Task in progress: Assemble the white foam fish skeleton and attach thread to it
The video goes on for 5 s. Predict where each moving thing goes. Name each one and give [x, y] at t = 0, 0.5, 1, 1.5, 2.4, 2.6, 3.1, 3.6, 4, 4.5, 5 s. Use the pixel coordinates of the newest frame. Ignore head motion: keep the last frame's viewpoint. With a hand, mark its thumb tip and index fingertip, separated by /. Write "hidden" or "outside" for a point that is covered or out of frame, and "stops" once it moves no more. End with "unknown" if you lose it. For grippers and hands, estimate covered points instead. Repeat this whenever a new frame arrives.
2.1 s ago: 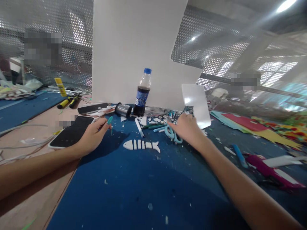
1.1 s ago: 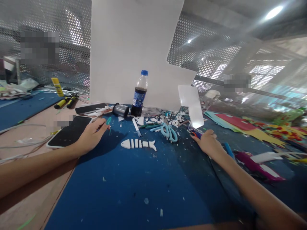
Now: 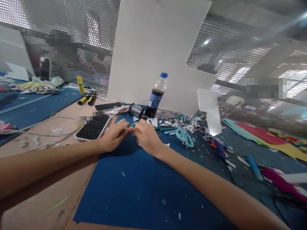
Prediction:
white foam fish skeleton: [151, 145] [151, 145] [151, 145] [151, 145] [151, 145] [151, 145] [151, 145] [158, 143] [162, 142] stops
clear plastic bag of beads: hidden hidden hidden [166, 115] [166, 115] [170, 116] [179, 101] [159, 114] [139, 127] [136, 131] [137, 134]
left hand: [129, 129]/[127, 137] [130, 132]/[129, 137] [127, 130]/[126, 136] [144, 160]/[145, 171] [161, 126]/[162, 120] [169, 120]/[170, 114] [181, 88]/[178, 88] unknown
right hand: [127, 126]/[134, 138] [153, 132]/[155, 150] [162, 144]/[158, 154] [148, 166]/[149, 173] [148, 147]/[149, 167] [146, 148]/[149, 168] [156, 143]/[152, 162] [157, 143]/[157, 162] [164, 140]/[161, 158] [151, 155]/[148, 163] [146, 158]/[143, 164]

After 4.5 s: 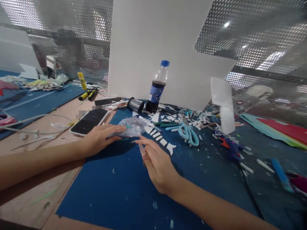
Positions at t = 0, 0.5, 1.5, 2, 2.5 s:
clear plastic bag of beads: [133, 127] [133, 130] [130, 132] [136, 127] [136, 115]
left hand: [120, 136]/[125, 129] [122, 138]/[126, 130] [121, 159]/[128, 158] [132, 142]/[142, 132] [131, 122]/[138, 111]
right hand: [143, 152]/[139, 161] [138, 155]/[135, 161] [138, 155]/[133, 157] [142, 154]/[135, 157] [142, 154]/[133, 151]

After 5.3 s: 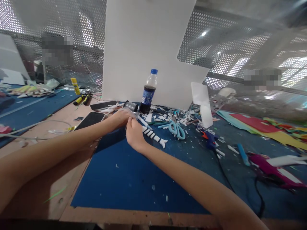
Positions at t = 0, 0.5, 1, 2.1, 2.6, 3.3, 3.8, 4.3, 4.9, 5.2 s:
left hand: [132, 122]/[135, 117] [127, 114]/[128, 116] [120, 110]/[121, 114] [139, 137]/[132, 135] [136, 132]/[132, 133] [137, 130]/[138, 129] [137, 131]/[137, 130] [135, 129]/[140, 127] [138, 132]/[137, 132] [139, 133]/[140, 133]
right hand: [130, 116]/[123, 124] [138, 117]/[132, 128] [144, 127]/[143, 137] [149, 131]/[153, 144] stops

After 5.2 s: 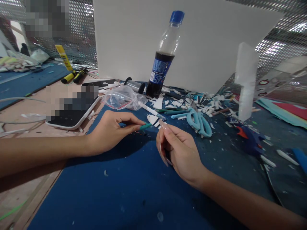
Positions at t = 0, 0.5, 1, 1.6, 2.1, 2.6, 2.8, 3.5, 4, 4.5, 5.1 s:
left hand: [142, 126]/[144, 127] [141, 124]/[139, 125] [142, 127]/[141, 126] [143, 127]/[146, 124] [135, 114]/[133, 118] [134, 134]/[127, 135] [129, 133]/[128, 136] [144, 129]/[136, 143] [145, 129]/[138, 141] [147, 132]/[140, 143] [147, 133]/[140, 144]
right hand: [163, 125]/[163, 145] [163, 125]/[164, 145] [164, 124]/[165, 145] [163, 125]/[164, 144] [167, 123]/[167, 145] [164, 123]/[167, 143] [165, 123]/[166, 144] [160, 140]/[154, 156] [160, 141]/[155, 160] [162, 140]/[156, 158] [162, 141]/[157, 161]

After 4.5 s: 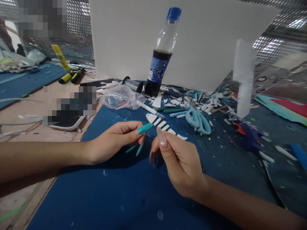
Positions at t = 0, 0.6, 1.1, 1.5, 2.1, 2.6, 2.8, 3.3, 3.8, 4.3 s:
left hand: [146, 130]/[139, 142] [145, 131]/[139, 142] [146, 131]/[139, 142] [146, 130]/[138, 143] [145, 131]/[139, 142] [146, 130]/[140, 142] [146, 130]/[140, 143] [140, 123]/[133, 140] [136, 121]/[130, 132] [132, 142]/[128, 147]
right hand: [160, 138]/[155, 157] [160, 139]/[156, 159] [159, 139]/[156, 160] [159, 138]/[156, 159] [159, 137]/[155, 159] [157, 139]/[154, 160] [157, 139]/[155, 162] [152, 135]/[153, 157] [154, 132]/[154, 154] [160, 131]/[158, 154]

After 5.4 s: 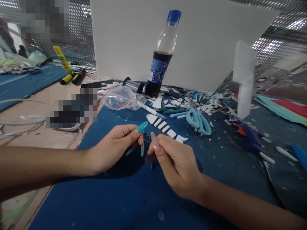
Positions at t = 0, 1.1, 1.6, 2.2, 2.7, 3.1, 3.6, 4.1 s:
thin thread: [147, 141] [146, 141] [140, 130] [140, 136] [145, 133] hidden hidden hidden
left hand: [144, 128]/[139, 143] [147, 130]/[142, 145] [129, 112]/[125, 125] [131, 121]/[129, 133] [135, 122]/[130, 134] [140, 132]/[133, 144] [142, 126]/[134, 138] [145, 127]/[138, 128]
right hand: [156, 145]/[150, 159] [153, 142]/[150, 158] [153, 139]/[152, 159] [149, 149]/[149, 161] [157, 138]/[158, 154] [146, 151]/[148, 163] [151, 136]/[149, 153] [157, 124]/[159, 145]

